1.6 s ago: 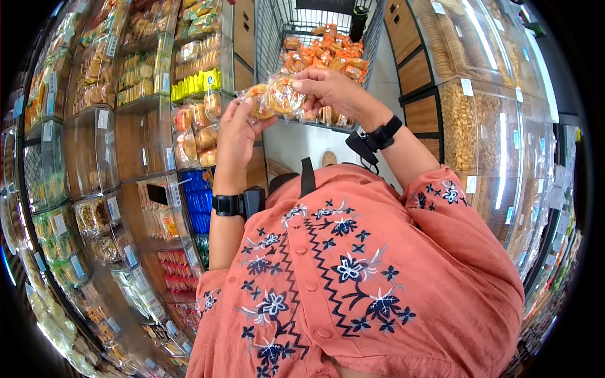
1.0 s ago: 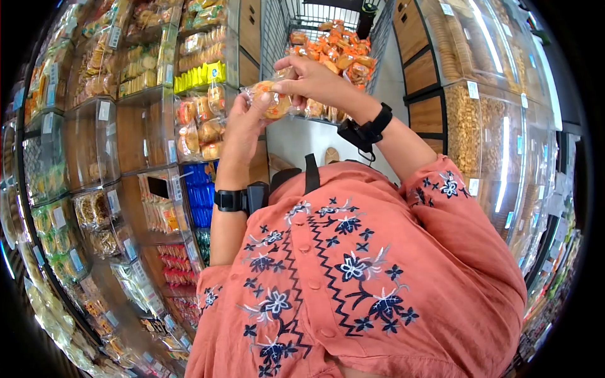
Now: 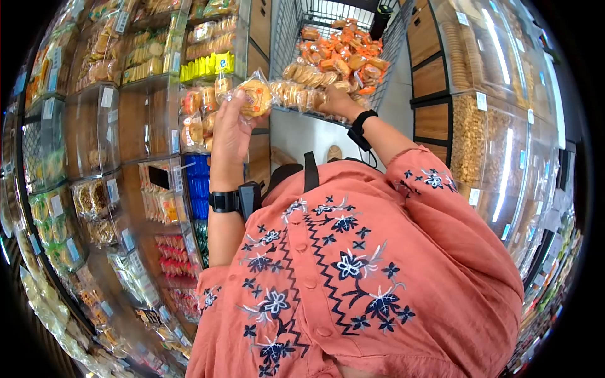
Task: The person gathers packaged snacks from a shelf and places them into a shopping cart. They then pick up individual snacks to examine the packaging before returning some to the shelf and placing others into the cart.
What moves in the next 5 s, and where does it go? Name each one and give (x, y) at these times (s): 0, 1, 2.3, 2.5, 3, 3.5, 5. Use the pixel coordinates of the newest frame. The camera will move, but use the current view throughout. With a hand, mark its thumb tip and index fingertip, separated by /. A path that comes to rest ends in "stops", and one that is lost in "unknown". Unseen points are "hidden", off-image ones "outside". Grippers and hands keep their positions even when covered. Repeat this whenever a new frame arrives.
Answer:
round biscuit in clear wrapper: (253, 97) (286, 89) (260, 95) hidden hidden hidden hidden
round biscuit in clear wrapper: hidden (327, 101) (278, 94) (254, 103) (169, 120) (72, 157) (101, 158)
left hand: (238, 93)/(249, 87) (277, 80)/(283, 77) (246, 84)/(267, 80) (229, 91)/(257, 87) (173, 124)/(169, 110) (71, 158)/(74, 149) (127, 190)/(127, 186)
right hand: (319, 108)/(327, 93) (346, 89)/(329, 85) (286, 80)/(288, 85) (259, 93)/(269, 87) (182, 131)/(186, 100) (73, 163)/(79, 135) (106, 158)/(106, 149)

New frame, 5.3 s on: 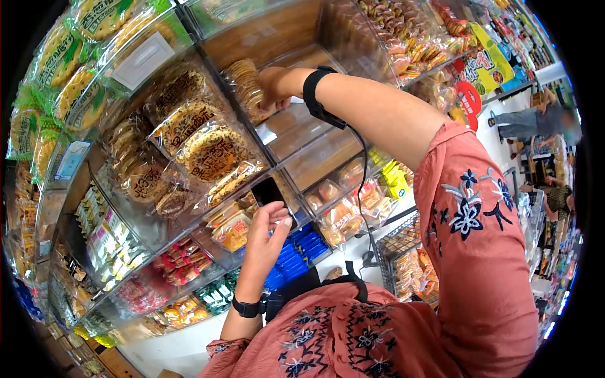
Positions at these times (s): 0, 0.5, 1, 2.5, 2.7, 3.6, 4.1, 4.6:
round biscuit in clear wrapper: hidden hidden hidden (435, 316) (439, 329) (435, 319) (437, 314) (427, 313)
left hand: (288, 220)/(281, 206) (286, 226)/(280, 210) (353, 254)/(352, 241) (420, 325)/(416, 312) (435, 332)/(435, 316) (438, 319)/(436, 311) (438, 316)/(435, 308) (429, 311)/(429, 302)
right hand: (259, 113)/(271, 102) (258, 94)/(278, 90) (451, 252)/(446, 232) (438, 326)/(440, 305) (442, 338)/(446, 316) (439, 324)/(434, 317) (440, 322)/(434, 316) (434, 317)/(428, 310)

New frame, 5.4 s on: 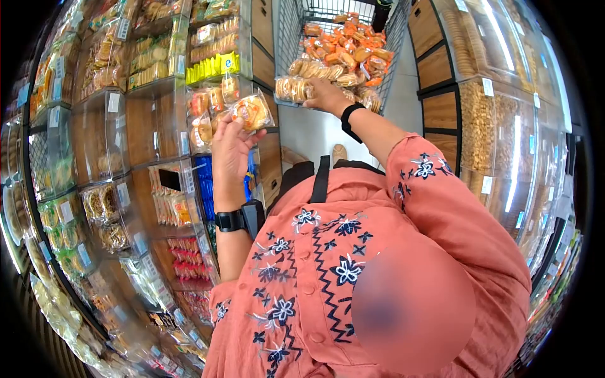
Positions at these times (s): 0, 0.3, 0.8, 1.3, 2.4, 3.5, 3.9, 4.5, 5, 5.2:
round biscuit in clear wrapper: (251, 112) (253, 114) (264, 101) (266, 97) (264, 105) hidden hidden hidden hidden hidden
round biscuit in clear wrapper: hidden (329, 91) (315, 85) (293, 100) (297, 99) (246, 118) (242, 125) (250, 120) (265, 105) (265, 106)
round biscuit in clear wrapper: hidden hidden hidden hidden hidden hidden hidden (325, 88) (310, 98) (300, 92)
left hand: (237, 119)/(238, 111) (240, 121)/(242, 111) (253, 109)/(253, 100) (260, 104)/(258, 95) (254, 105)/(255, 98) (239, 119)/(241, 110) (235, 126)/(237, 117) (241, 120)/(242, 112) (259, 105)/(256, 98) (259, 106)/(257, 100)
right hand: (307, 103)/(311, 81) (335, 90)/(335, 78) (330, 81)/(317, 70) (306, 80)/(297, 91) (303, 85)/(295, 86) (321, 73)/(317, 64) (303, 89)/(300, 78) (329, 84)/(332, 82) (330, 83)/(313, 87) (326, 88)/(307, 88)

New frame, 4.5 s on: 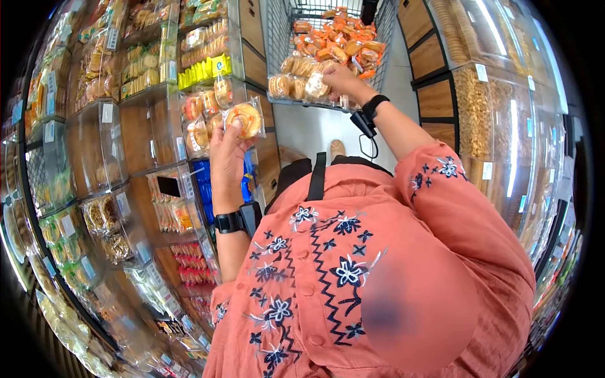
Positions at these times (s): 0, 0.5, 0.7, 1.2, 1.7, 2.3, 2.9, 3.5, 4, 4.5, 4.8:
round biscuit in clear wrapper: (244, 120) (258, 103) (258, 105) (254, 111) (244, 111) hidden hidden hidden hidden hidden hidden
round biscuit in clear wrapper: (318, 83) (303, 94) (292, 88) (284, 88) (267, 111) (242, 126) (100, 180) (89, 177) (113, 172) stops
left hand: (235, 121)/(236, 113) (252, 104)/(249, 98) (252, 105)/(250, 99) (248, 111)/(247, 104) (233, 110)/(239, 103) (240, 131)/(229, 118) (103, 191)/(96, 178) (127, 211)/(128, 201) (136, 205)/(139, 197) (144, 201)/(146, 194) (145, 201)/(148, 193)
right hand: (321, 79)/(324, 77) (322, 76)/(305, 82) (318, 82)/(300, 83) (303, 86)/(306, 91) (277, 102)/(271, 97) (254, 126)/(253, 106) (103, 190)/(94, 165) (95, 176)/(83, 174) (114, 172)/(111, 167) (108, 176)/(110, 168) (106, 173)/(111, 166)

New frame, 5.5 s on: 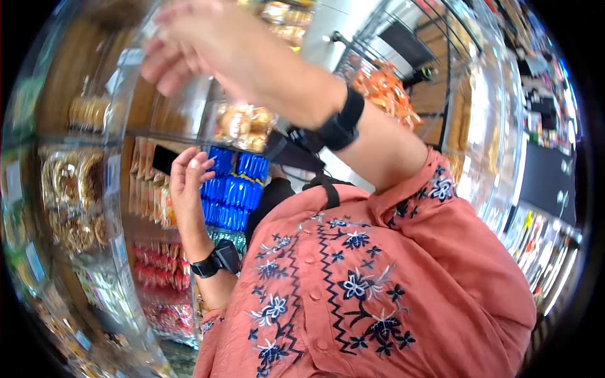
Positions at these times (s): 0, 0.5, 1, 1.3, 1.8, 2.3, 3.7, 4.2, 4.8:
round biscuit in clear wrapper: hidden hidden hidden (355, 119) (395, 132) (396, 142) (341, 144) (367, 140) (379, 148)
round biscuit in clear wrapper: hidden hidden hidden hidden hidden hidden (352, 116) (397, 134) (397, 148)
left hand: (193, 160)/(196, 149) (317, 133)/(309, 123) (320, 175)/(305, 165) (316, 184)/(303, 173) (373, 159)/(359, 136) (400, 145)/(396, 135) (341, 148)/(336, 137) (368, 142)/(363, 131) (380, 152)/(379, 142)
right hand: (159, 34)/(151, 37) (386, 122)/(380, 119) (346, 125)/(351, 107) (354, 121)/(358, 110) (407, 130)/(397, 119) (414, 141)/(398, 138) (355, 111)/(356, 103) (409, 136)/(399, 125) (413, 148)/(398, 144)

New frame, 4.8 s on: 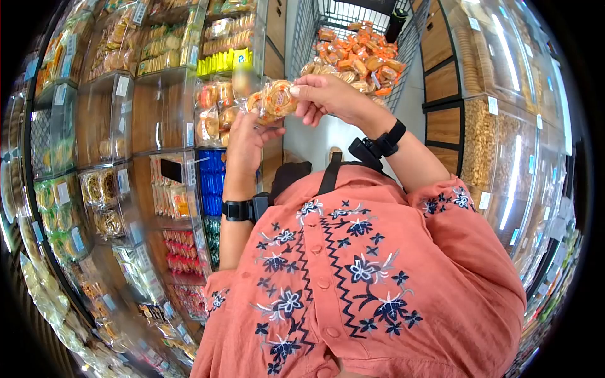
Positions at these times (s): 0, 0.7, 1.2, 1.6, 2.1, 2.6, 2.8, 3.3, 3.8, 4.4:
round biscuit in clear wrapper: (279, 98) (279, 116) (247, 118) (247, 120) (265, 109) (273, 105) (272, 108) hidden hidden hidden
round biscuit in clear wrapper: hidden hidden (361, 86) (355, 88) (356, 81) (339, 93) (312, 105) (276, 120) (248, 129) (258, 123)
left hand: (254, 110)/(264, 101) (276, 113)/(282, 106) (241, 114)/(246, 110) (241, 120)/(244, 116) (257, 106)/(265, 102) (263, 98)/(276, 95) (260, 98)/(279, 97) (275, 114)/(283, 109) (242, 124)/(250, 120) (254, 117)/(260, 113)
right hand: (295, 90)/(291, 94) (287, 104)/(298, 109) (371, 85)/(370, 83) (364, 94)/(359, 83) (366, 82)/(366, 87) (354, 86)/(348, 91) (328, 93)/(323, 101) (291, 107)/(297, 110) (350, 79)/(346, 71) (360, 83)/(355, 73)

